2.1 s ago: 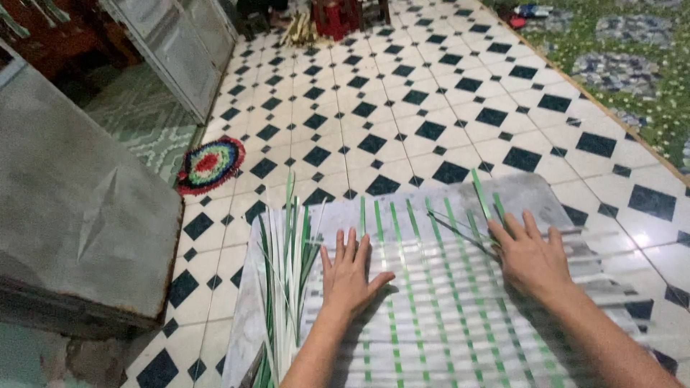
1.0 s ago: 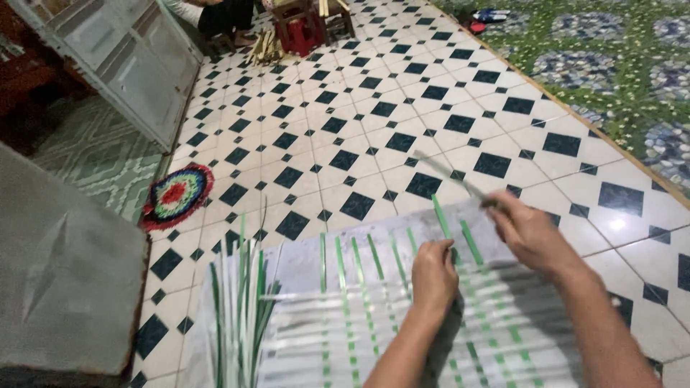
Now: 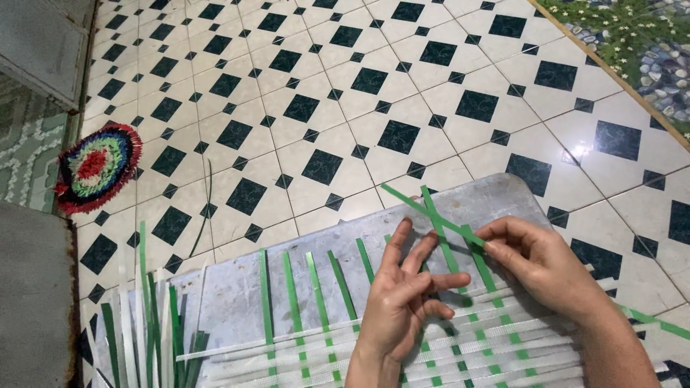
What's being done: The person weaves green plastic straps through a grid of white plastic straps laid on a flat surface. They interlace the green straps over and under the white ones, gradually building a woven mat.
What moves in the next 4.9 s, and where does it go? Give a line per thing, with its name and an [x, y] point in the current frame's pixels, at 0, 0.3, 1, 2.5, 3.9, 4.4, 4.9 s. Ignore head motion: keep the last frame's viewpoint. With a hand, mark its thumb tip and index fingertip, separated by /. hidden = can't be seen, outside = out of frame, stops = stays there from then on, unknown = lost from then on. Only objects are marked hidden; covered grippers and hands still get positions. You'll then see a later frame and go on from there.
green plastic strap: [539, 275] [538, 274] [543, 271] [566, 277] [522, 296] stops
left hand: [431, 270]/[411, 221] [417, 267]/[409, 223] [420, 272]/[421, 246] [400, 264]/[407, 244] [394, 266]/[382, 265] stops
right hand: [488, 249]/[473, 241] [487, 241]/[479, 230] [496, 236]/[489, 225] [464, 282]/[461, 285] [458, 277]/[431, 245] [456, 277]/[434, 248] [460, 285]/[452, 277]

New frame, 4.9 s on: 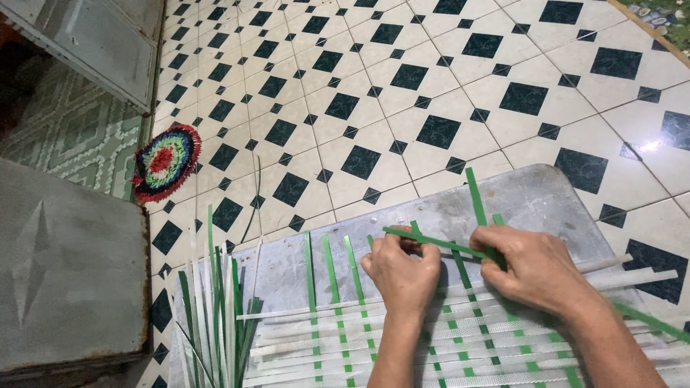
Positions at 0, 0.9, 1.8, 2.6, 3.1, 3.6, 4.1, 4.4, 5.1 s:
green plastic strap: [550, 280] [547, 281] [539, 277] [521, 269] [495, 266] [480, 271] [492, 270] [488, 274] [478, 278]
left hand: [424, 247]/[417, 246] [414, 229]/[411, 238] [362, 242]/[362, 223] [365, 265]/[367, 234] [334, 285]/[336, 271] [323, 275]/[321, 283] [317, 286]/[322, 287] [308, 289]/[316, 289] [322, 277]/[334, 270]
right hand: [491, 265]/[483, 258] [469, 255]/[479, 258] [472, 266]/[471, 261] [463, 269]/[473, 258] [456, 269]/[471, 245] [451, 275]/[475, 265] [444, 276]/[471, 265] [443, 275]/[474, 270] [439, 276]/[470, 272]

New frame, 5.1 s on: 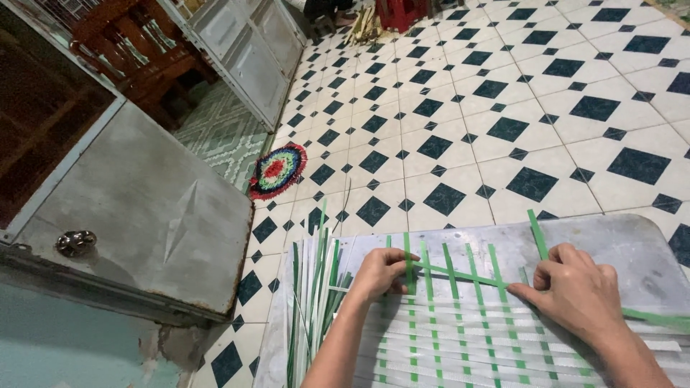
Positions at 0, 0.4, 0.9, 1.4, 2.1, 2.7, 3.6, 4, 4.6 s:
green plastic strap: [550, 296] [534, 289] [507, 288] [505, 291] [487, 296] [502, 295] [520, 299] [508, 299] [505, 295]
left hand: [409, 262]/[418, 261] [381, 281]/[383, 288] [348, 289]/[351, 298] [349, 284]/[327, 271] [415, 310]/[401, 295] [420, 305]/[411, 291] [419, 302]/[412, 293] [451, 317]/[444, 286] [454, 317]/[447, 290]
right hand: [511, 292]/[544, 295] [513, 290]/[545, 291] [524, 283]/[544, 289] [549, 264]/[545, 255] [596, 299]/[598, 294] [629, 298]/[640, 300] [635, 309]/[637, 307] [548, 310]/[544, 280] [538, 322]/[540, 296]

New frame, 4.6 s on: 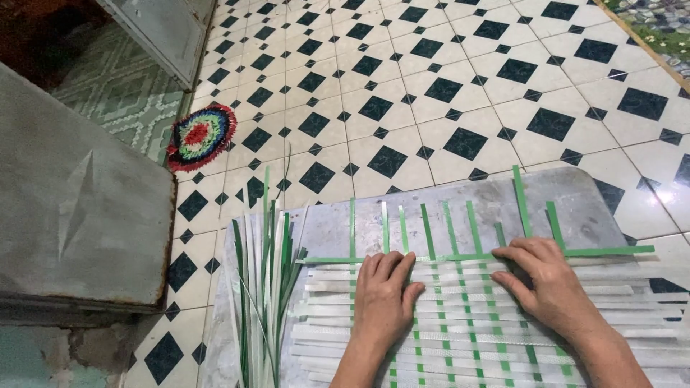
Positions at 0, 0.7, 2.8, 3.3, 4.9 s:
woven green and white strap mat: [469, 334] [469, 334] [469, 334] [469, 334] [477, 346]
green plastic strap: [472, 257] [473, 276] [473, 276] [473, 276] [470, 246]
left hand: [421, 283]/[412, 256] [417, 301]/[389, 274] [268, 242]/[261, 241] [252, 175]/[251, 175] [440, 257]/[417, 251]
right hand: [496, 276]/[497, 252] [496, 282]/[500, 257] outside outside unknown

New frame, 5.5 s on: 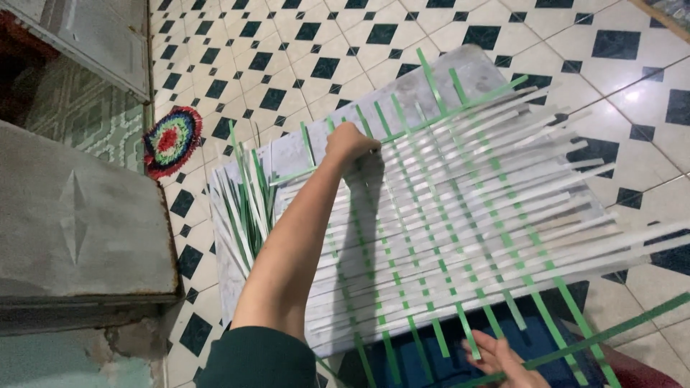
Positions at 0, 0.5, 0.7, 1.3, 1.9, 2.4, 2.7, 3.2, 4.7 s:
woven green and white strap mat: [420, 221] [453, 200] [450, 190] [452, 188] [421, 229] [417, 204] stops
green plastic strap: [401, 134] [416, 109] [398, 91] [315, 191] [321, 270] [323, 196] stops
dark green plastic strap: [577, 346] [583, 303] [643, 272] [626, 126] [573, 134] [488, 122] [473, 124] [490, 90] [543, 72]
left hand: [378, 144]/[359, 144] [386, 110]/[375, 119] [388, 88]/[377, 91] [305, 187]/[310, 188] [341, 280]/[312, 240] [347, 185]/[326, 162] [345, 183]/[327, 162] [330, 157]/[314, 135] [443, 127]/[452, 105]
right hand: [504, 329]/[476, 335] [526, 307]/[511, 285] [579, 262]/[588, 276] [577, 142]/[565, 142] [562, 142]/[573, 135] [462, 119]/[470, 122] [442, 124]/[438, 116] [461, 96]/[450, 90] [497, 80]/[495, 82]

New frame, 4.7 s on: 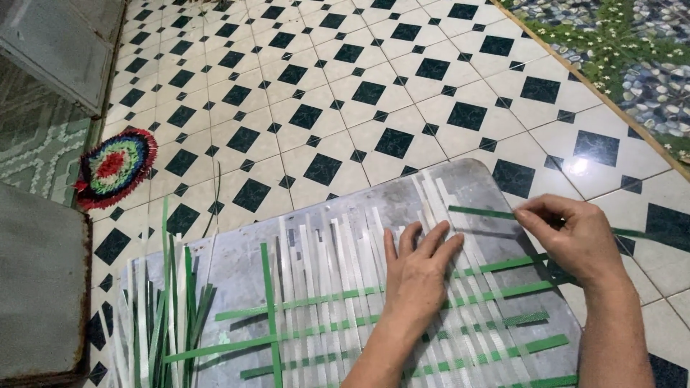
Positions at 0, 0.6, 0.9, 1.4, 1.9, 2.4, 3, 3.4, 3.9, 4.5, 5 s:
dark green plastic strap: [577, 224] [574, 219] [594, 225] [604, 228] [608, 229] [617, 231] [604, 235] [611, 233] [613, 234] [603, 233] [607, 233]
left hand: [445, 259]/[459, 235] [446, 254]/[457, 236] [437, 206]/[434, 198] [440, 192]/[418, 188] [452, 188]/[448, 200] [451, 223]/[459, 223] [453, 223]/[444, 214] [450, 223]/[440, 211] [460, 229]/[448, 224] [450, 226]/[449, 221] [449, 231]/[458, 222]
right hand: [516, 216]/[512, 215] [501, 225]/[509, 232] [510, 233]/[519, 245] [517, 235]/[529, 251] [514, 237]/[531, 250] [517, 237]/[531, 253] [523, 239]/[539, 254] [530, 236]/[540, 248] [525, 233]/[528, 248] [514, 239]/[525, 250] [528, 228]/[521, 237]

